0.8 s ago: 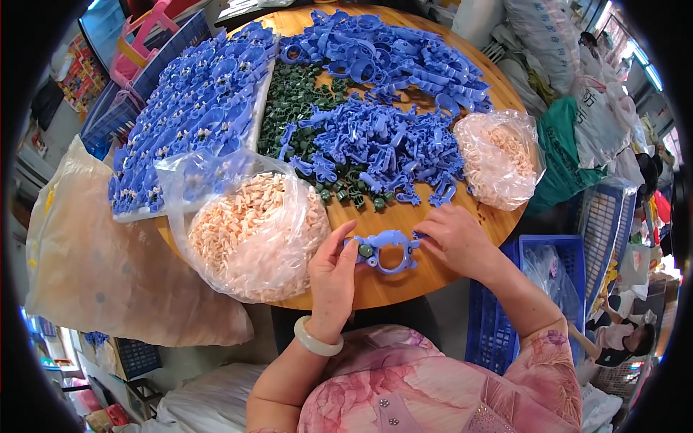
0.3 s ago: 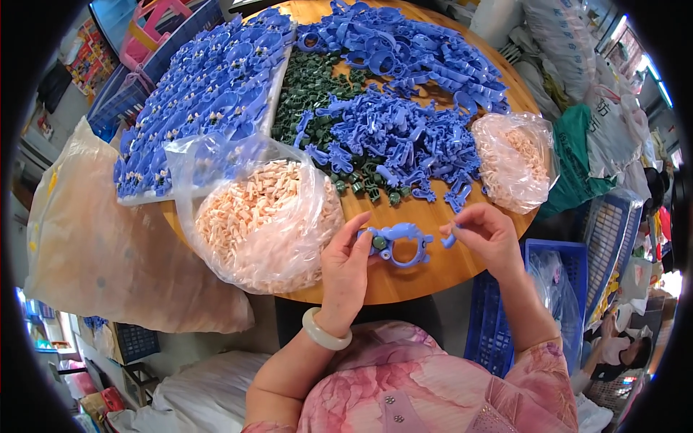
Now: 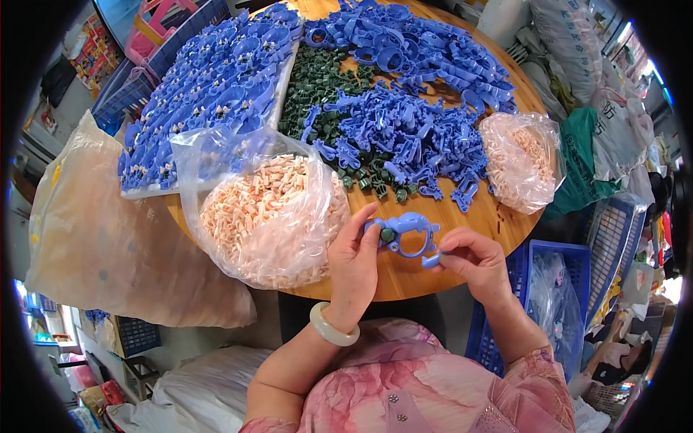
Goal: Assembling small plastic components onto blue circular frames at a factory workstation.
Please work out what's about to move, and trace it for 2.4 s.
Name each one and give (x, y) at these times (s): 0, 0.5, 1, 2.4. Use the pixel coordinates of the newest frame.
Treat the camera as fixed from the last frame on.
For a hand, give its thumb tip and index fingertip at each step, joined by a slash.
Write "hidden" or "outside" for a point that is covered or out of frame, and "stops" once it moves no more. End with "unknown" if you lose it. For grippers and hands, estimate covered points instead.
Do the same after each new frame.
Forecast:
small curved blue plastic piece: (432, 260) (408, 255) (411, 254) (409, 245)
right hand: (444, 261)/(444, 250) (417, 266)/(420, 256) (416, 266)/(420, 253) (415, 255)/(415, 240)

